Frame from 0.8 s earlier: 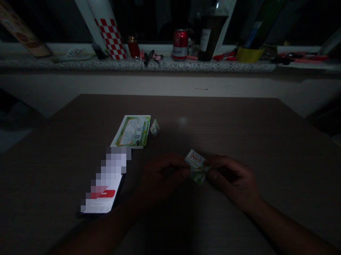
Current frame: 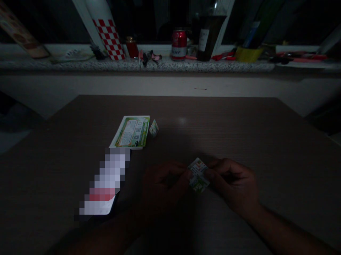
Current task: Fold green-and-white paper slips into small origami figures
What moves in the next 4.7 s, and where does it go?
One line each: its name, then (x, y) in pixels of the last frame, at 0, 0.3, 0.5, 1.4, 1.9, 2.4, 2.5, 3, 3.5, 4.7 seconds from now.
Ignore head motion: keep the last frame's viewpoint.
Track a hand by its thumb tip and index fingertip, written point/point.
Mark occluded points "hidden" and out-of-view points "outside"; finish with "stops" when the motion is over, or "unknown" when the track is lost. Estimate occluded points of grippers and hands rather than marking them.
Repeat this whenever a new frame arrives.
green-and-white printed paper slip: (199, 175) (199, 176) (199, 176) (199, 175) (203, 184) (203, 178) (203, 178) (205, 176) (205, 173) (209, 187)
left hand: (189, 172)/(190, 178) (188, 173)/(187, 178) (188, 173)/(187, 178) (189, 172)/(186, 166) (194, 175)/(191, 185) (190, 169)/(189, 180) (191, 170)/(191, 181) (190, 170)/(191, 180) (188, 168)/(190, 177) (195, 177)/(191, 189)
right hand: (206, 172)/(211, 181) (206, 172)/(213, 182) (205, 172)/(213, 182) (205, 172)/(217, 182) (205, 174)/(214, 175) (201, 180)/(199, 189) (201, 179)/(200, 190) (198, 181)/(203, 193) (197, 184)/(204, 194) (208, 174)/(213, 194)

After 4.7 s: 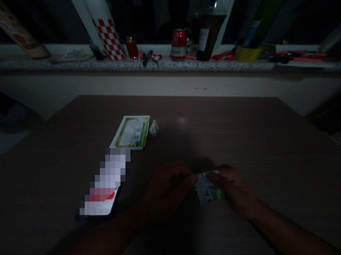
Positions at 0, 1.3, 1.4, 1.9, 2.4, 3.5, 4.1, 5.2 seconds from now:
green-and-white printed paper slip: (209, 187) (200, 163) (197, 166) (199, 170) (199, 165) (198, 172) (203, 179) (205, 181)
left hand: (195, 178)/(191, 189) (188, 171)/(188, 160) (188, 174)/(189, 158) (187, 178)/(192, 169) (189, 176)/(193, 172) (193, 175)/(191, 165) (194, 177)/(194, 179) (197, 177)/(198, 182)
right hand: (208, 174)/(213, 194) (207, 171)/(208, 172) (208, 171)/(206, 171) (211, 173)/(206, 172) (210, 173)/(209, 173) (205, 176)/(209, 181) (205, 173)/(211, 167) (205, 183)/(216, 203)

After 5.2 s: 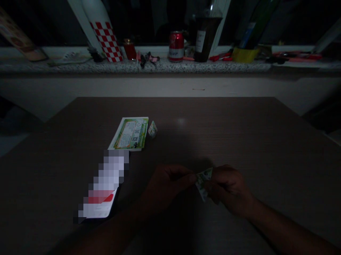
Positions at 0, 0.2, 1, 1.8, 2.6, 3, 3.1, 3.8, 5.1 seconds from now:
green-and-white printed paper slip: (204, 182) (203, 183) (202, 179) (197, 172) (201, 184) (200, 189) (200, 189) (198, 187) (206, 180)
left hand: (196, 178)/(196, 183) (196, 180)/(196, 187) (195, 178)/(195, 183) (191, 171)/(191, 178) (194, 177)/(191, 184) (195, 182)/(192, 189) (195, 182)/(192, 188) (193, 179)/(189, 185) (197, 179)/(201, 179)
right hand: (204, 184)/(214, 203) (206, 179)/(216, 201) (208, 183)/(216, 200) (198, 190)/(210, 205) (208, 188)/(202, 196) (206, 194)/(198, 198) (206, 193)/(197, 198) (203, 191)/(197, 199) (198, 180)/(200, 180)

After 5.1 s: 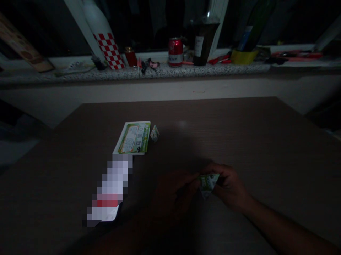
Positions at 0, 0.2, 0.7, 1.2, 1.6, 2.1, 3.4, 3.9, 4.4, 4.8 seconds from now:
green-and-white printed paper slip: (208, 183) (206, 186) (201, 189) (200, 190) (201, 191) (200, 187) (196, 167) (194, 171) (194, 174) (197, 179)
left hand: (199, 182)/(203, 183) (197, 181)/(199, 183) (193, 181)/(198, 196) (194, 174)/(203, 206) (196, 175)/(208, 211) (194, 173)/(202, 201) (189, 177)/(190, 179) (193, 179)/(188, 161) (189, 171)/(189, 176) (193, 173)/(190, 180)
right hand: (201, 183)/(202, 184) (201, 186)/(203, 190) (197, 190)/(202, 208) (191, 193)/(196, 207) (194, 190)/(199, 208) (196, 192)/(198, 196) (197, 181)/(197, 167) (197, 180)/(197, 183) (198, 178)/(197, 190) (200, 181)/(202, 197)

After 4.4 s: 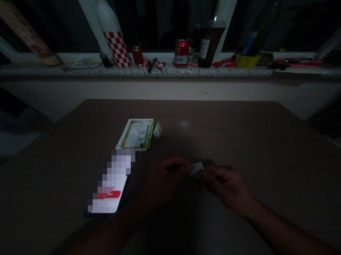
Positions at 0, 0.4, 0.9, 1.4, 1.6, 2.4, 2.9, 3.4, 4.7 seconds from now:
green-and-white printed paper slip: (197, 169) (199, 174) (200, 177) (198, 175) (199, 174) (203, 177) (202, 171) (203, 170) (202, 177)
left hand: (192, 166)/(192, 172) (195, 168)/(192, 176) (194, 171)/(191, 192) (200, 178)/(198, 202) (199, 179)/(201, 204) (201, 178)/(203, 192) (193, 176)/(199, 170) (203, 184)/(201, 175) (199, 176)/(192, 201)
right hand: (200, 173)/(199, 185) (202, 176)/(203, 192) (203, 177)/(201, 192) (202, 177)/(204, 192) (202, 181)/(201, 197) (201, 187)/(209, 208) (209, 176)/(207, 196) (206, 179)/(210, 199) (207, 180)/(208, 206)

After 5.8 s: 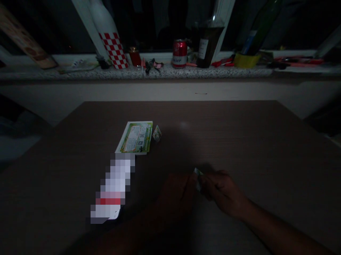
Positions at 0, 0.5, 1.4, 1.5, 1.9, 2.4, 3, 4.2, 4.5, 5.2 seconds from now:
green-and-white printed paper slip: (198, 178) (195, 173) (200, 177) (201, 178) (200, 171) (198, 176) (196, 181) (197, 199) (198, 202) (199, 180)
right hand: (200, 179)/(208, 199) (196, 169)/(200, 184) (204, 165)/(208, 189) (205, 167)/(209, 185) (206, 168)/(209, 184) (202, 171)/(207, 188) (198, 176)/(208, 191) (199, 193)/(209, 205) (200, 197)/(209, 206) (199, 176)/(209, 190)

